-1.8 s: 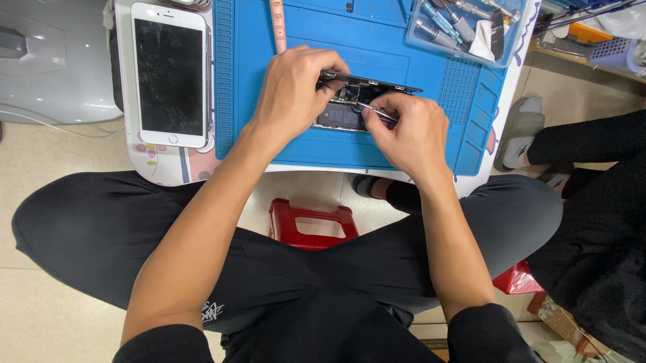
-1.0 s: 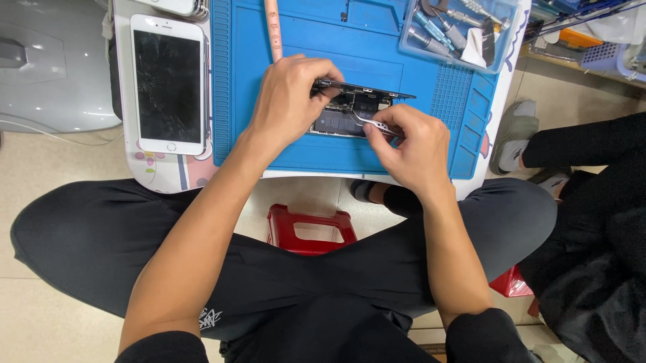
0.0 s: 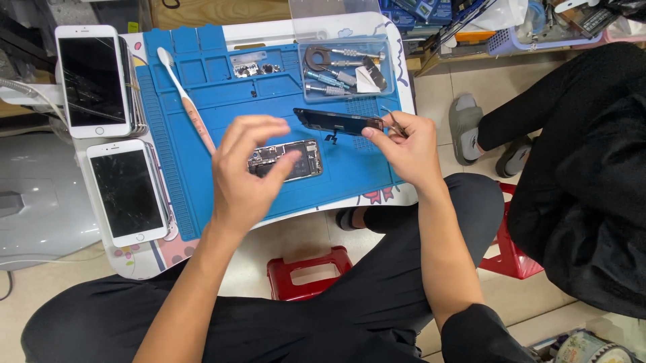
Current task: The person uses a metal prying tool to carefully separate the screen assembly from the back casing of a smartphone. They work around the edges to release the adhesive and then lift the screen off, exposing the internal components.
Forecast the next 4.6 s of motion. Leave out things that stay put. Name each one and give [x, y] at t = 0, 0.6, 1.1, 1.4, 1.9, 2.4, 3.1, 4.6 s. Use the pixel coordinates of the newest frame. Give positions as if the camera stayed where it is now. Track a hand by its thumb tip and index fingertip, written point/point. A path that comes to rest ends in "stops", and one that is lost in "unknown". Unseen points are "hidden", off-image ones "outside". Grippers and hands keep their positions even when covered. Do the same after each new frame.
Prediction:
black phone screen assembly: [339, 122] [339, 133] [344, 134] [353, 134] [340, 121] [346, 108] [277, 139] [251, 151]
curved metal tweezers: [397, 125] [394, 134] [401, 137] [407, 139] [402, 124] [400, 113] [332, 145] [324, 178]
left hand: [298, 149]/[290, 131] outside unknown
right hand: [374, 130]/[374, 129] [363, 137]/[388, 144] [377, 142]/[379, 139] [383, 143]/[384, 141] [370, 124]/[379, 126] [374, 114]/[379, 122] [305, 151]/[310, 153] [298, 171]/[304, 174]

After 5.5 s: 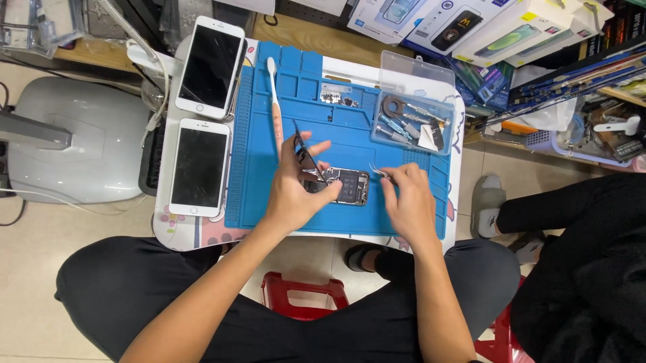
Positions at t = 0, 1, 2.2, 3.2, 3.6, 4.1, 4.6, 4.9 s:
black phone screen assembly: [308, 161] [278, 146] [296, 154] [185, 106] [227, 119] [304, 134] [352, 177] [346, 175]
open phone body with exposed internals: [336, 186] [343, 187] [353, 179] [312, 181] [285, 179] [270, 154] stops
curved metal tweezers: [387, 176] [405, 184] stops
left hand: [339, 186]/[309, 134] [293, 142]/[306, 137] [331, 167]/[319, 147] [138, 111]/[216, 79] [195, 115]/[268, 105] [322, 167]/[299, 113] [358, 203]/[345, 153] [343, 181]/[341, 150]
right hand: [385, 179]/[381, 174] [338, 210]/[355, 175] [363, 185]/[358, 182] [324, 187]/[320, 176] [293, 172]/[292, 157] [306, 180]/[305, 171] [373, 181]/[361, 180] [349, 202]/[353, 170]

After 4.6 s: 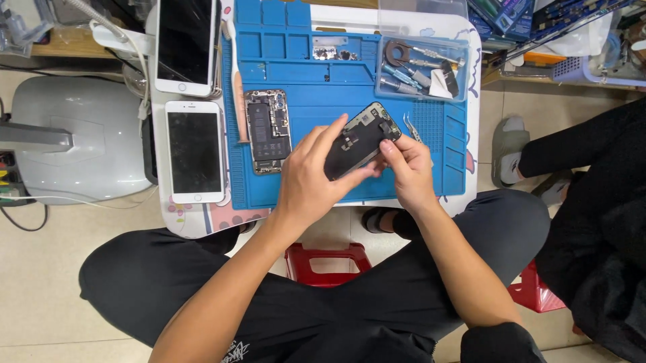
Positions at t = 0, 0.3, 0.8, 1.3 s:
black phone screen assembly: [357, 142] [351, 141] [355, 131] [340, 148]
left hand: [367, 170]/[346, 117] [348, 149]/[343, 113] [356, 156]/[335, 110] [337, 176]/[327, 113]
right hand: [381, 144]/[368, 144] [357, 170]/[358, 135] [356, 165]/[356, 129] [352, 169]/[346, 147]

